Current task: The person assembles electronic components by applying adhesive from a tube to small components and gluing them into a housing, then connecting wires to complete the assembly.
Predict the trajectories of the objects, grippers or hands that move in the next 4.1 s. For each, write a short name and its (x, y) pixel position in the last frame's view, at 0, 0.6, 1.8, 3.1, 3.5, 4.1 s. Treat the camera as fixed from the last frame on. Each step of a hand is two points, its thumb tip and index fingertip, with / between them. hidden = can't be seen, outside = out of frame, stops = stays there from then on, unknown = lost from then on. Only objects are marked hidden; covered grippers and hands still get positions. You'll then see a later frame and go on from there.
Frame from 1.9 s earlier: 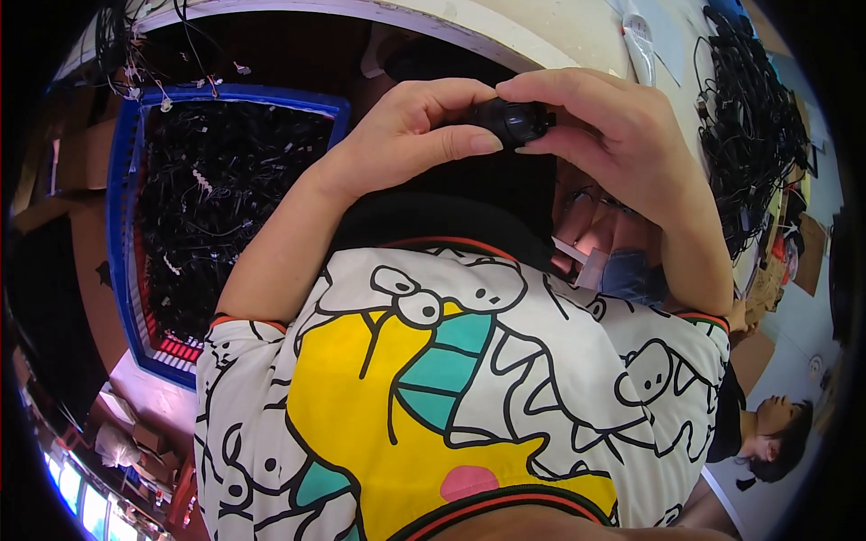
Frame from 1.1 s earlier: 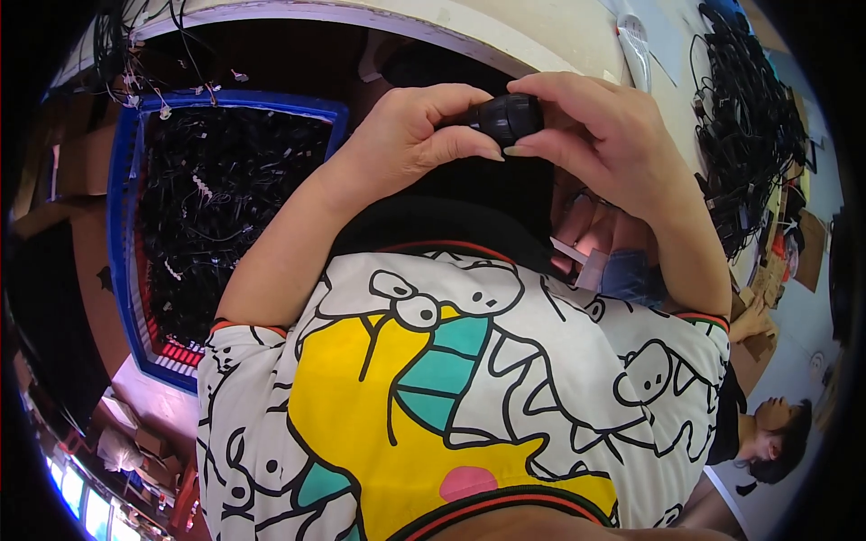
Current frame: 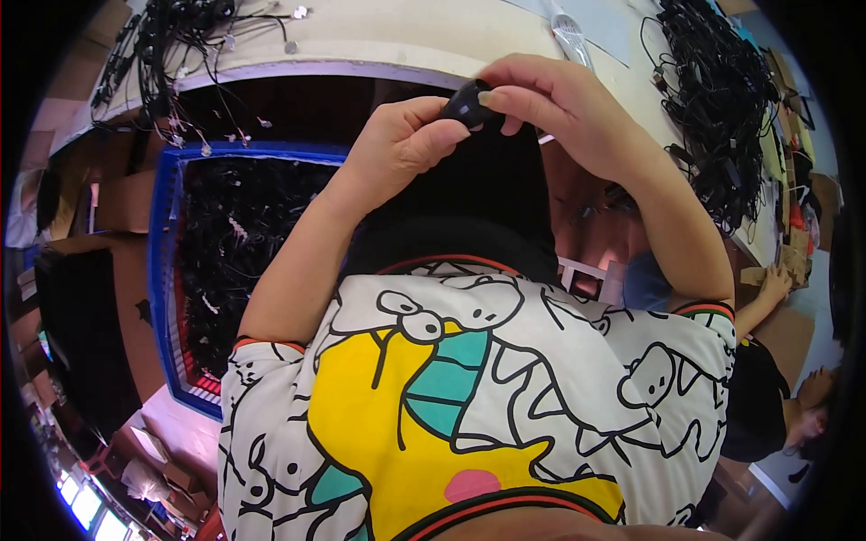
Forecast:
left hand: (470, 135)/(467, 131) (453, 122)/(460, 116) (526, 22)/(540, 13) unknown

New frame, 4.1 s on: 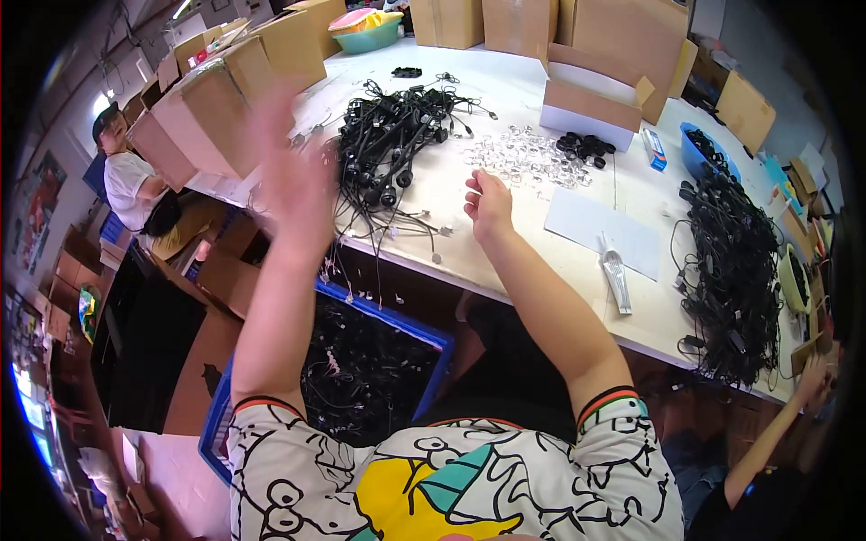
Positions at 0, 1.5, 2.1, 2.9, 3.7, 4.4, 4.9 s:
black gooseneck clip lamp: hidden hidden hidden (332, 110) (276, 63) (242, 98) (394, 157)
left hand: (337, 134)/(287, 83) (344, 122)/(348, 117) (328, 128)/(323, 139) (331, 99)/(336, 108) (224, 86)/(254, 88) (178, 149)/(209, 149) (261, 149)/(302, 163)
right hand: (479, 172)/(469, 178) (442, 194)/(439, 201) (440, 198)/(438, 205) (436, 202)/(434, 208) (441, 190)/(438, 194) (731, 272)/(748, 233) (683, 188)/(645, 132)

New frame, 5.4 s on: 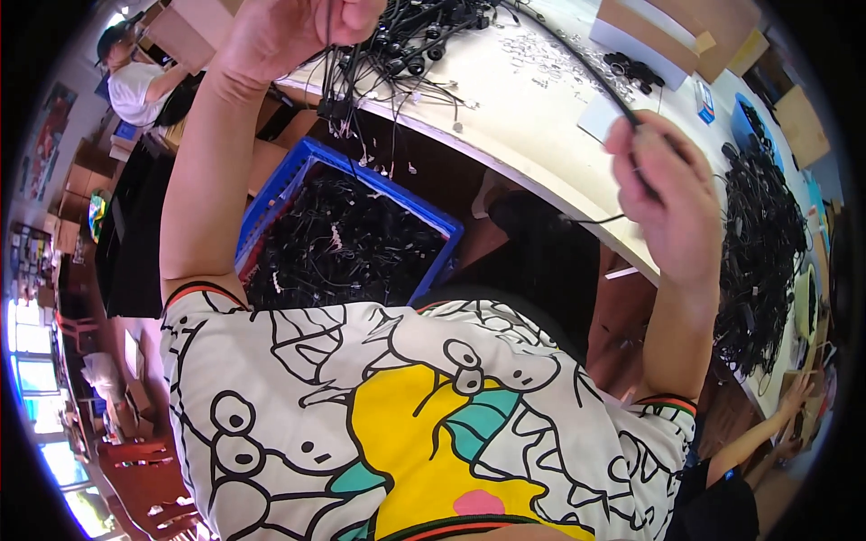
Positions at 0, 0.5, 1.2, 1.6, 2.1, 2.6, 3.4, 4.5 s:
black gooseneck clip lamp: (589, 70) (557, 115) (518, 148) (488, 114) (442, 73) (487, 146) (534, 242) (558, 275)
left hand: outside (412, 56)/(459, 67) (468, 76)/(510, 77) (436, 43)/(476, 45) (384, 21)/(432, 15) (570, 264)/(584, 247) (528, 218)/(514, 243) (515, 233)/(510, 233)
right hand: (638, 142)/(609, 146) (568, 220)/(559, 225) (545, 276)/(547, 252) (555, 308)/(555, 306) (551, 318)/(553, 311) (563, 230)/(562, 213) (549, 253)/(552, 248) (535, 238)/(529, 250)

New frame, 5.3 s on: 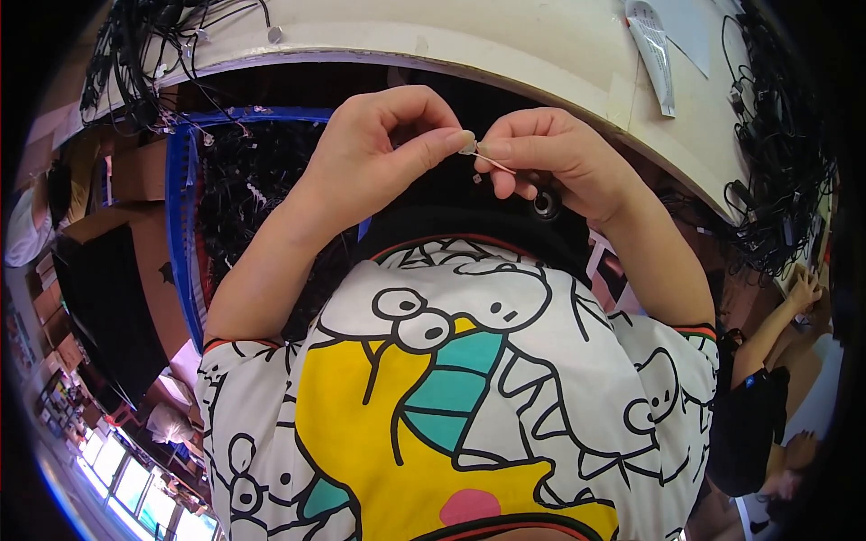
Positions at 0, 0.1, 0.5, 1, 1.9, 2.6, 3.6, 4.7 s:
black gooseneck clip lamp: (544, 203) (544, 203) (540, 192) (487, 120) (485, 126) (491, 162) (413, 117) (417, 157)
white glue tube with nozzle: (652, 54) (652, 54) (652, 54) (652, 54) (652, 54) hidden (644, 58) (504, 218)
left hand: (455, 140)/(447, 142) (456, 141)/(446, 143) (461, 139)/(450, 147) (456, 107)/(466, 120) (468, 124)/(464, 134) (498, 191)/(478, 95) (467, 132)/(448, 121) (443, 187)/(437, 164)
right hand: (494, 145)/(484, 166) (493, 144)/(483, 164) (494, 142)/(486, 155) (506, 128)/(494, 126) (509, 143)/(503, 131) (510, 84)/(491, 86) (616, 14)/(627, 33) (484, 195)/(510, 207)

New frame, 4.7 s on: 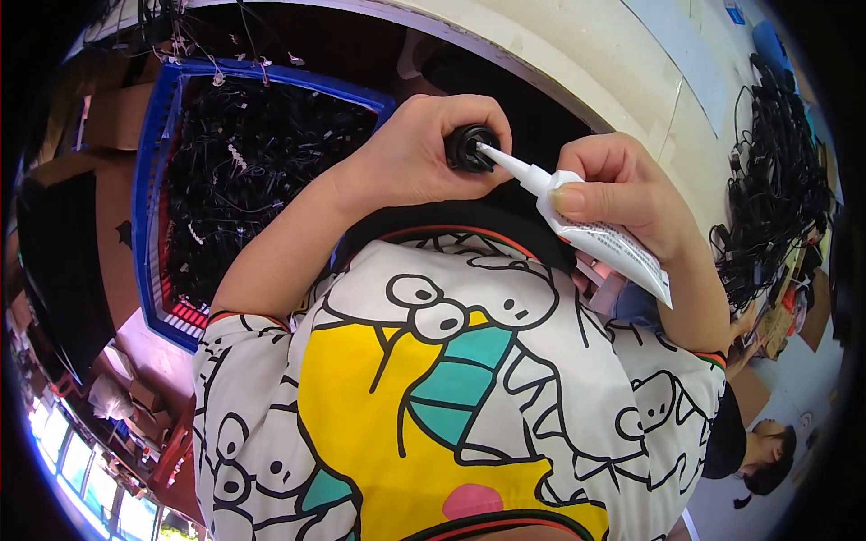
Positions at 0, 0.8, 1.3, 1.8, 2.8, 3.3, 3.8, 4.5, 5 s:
black gooseneck clip lamp: (471, 147) (472, 146) (474, 147) (478, 152) (521, 117) (530, 135) (478, 70) (448, 79) (440, 97)
white glue tube with nozzle: (593, 227) (597, 225) (611, 229) (617, 235) (649, 212) (682, 108) (718, 119) stops
left hand: (489, 182)/(493, 159) (503, 174)/(500, 152) (502, 177)/(503, 156) (503, 179)/(503, 160) (551, 164)/(550, 126) (534, 164)/(555, 121) (493, 129)/(507, 19) (497, 113)/(506, 22) (487, 126)/(490, 51)
right hand: (563, 201)/(574, 217) (547, 178)/(561, 204) (555, 185)/(570, 213) (559, 191)/(574, 217) (635, 190)/(617, 181) (679, 71)/(667, 80) (436, 188)/(428, 156) (419, 162)/(427, 169) (437, 161)/(429, 152)

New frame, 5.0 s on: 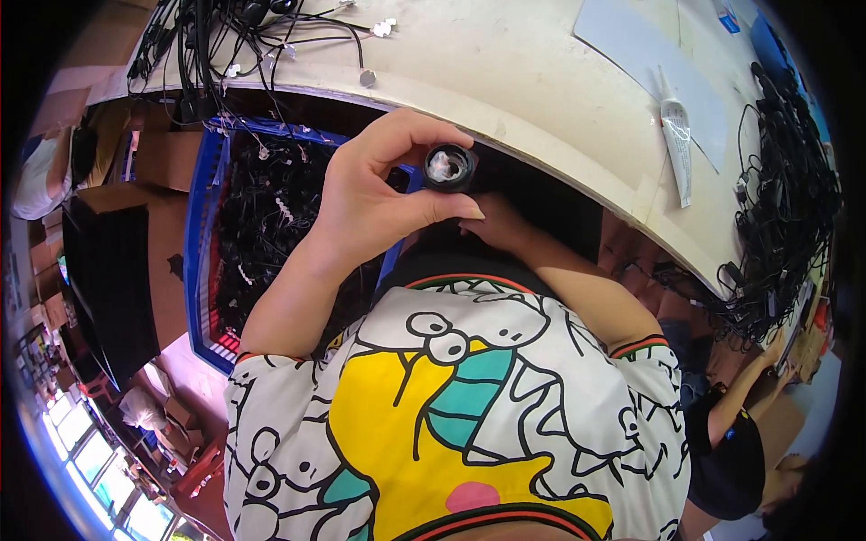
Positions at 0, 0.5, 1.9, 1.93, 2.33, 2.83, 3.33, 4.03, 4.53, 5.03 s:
black gooseneck clip lamp: (448, 168) (451, 193) (441, 153) (440, 148) (423, 123) (457, 127) (467, 116) (492, 126) (480, 141) (471, 161)
small clear round lens: hidden hidden hidden hidden hidden hidden hidden (507, 122) (484, 138) (473, 159)
left hand: (468, 201)/(463, 141) (442, 219)/(471, 185) (442, 181)/(470, 142) (439, 178)/(462, 135) (415, 144)/(455, 103) (458, 163)/(479, 104) (462, 151)/(488, 117) (496, 163)/(508, 129) (476, 174)/(494, 141) (474, 198)/(487, 156)
right hand: (457, 219)/(450, 211) (461, 212)/(451, 204) (484, 233)/(478, 208) (492, 247)/(483, 219) outside outside outside (540, 130)/(516, 109) (668, 3)/outside outside

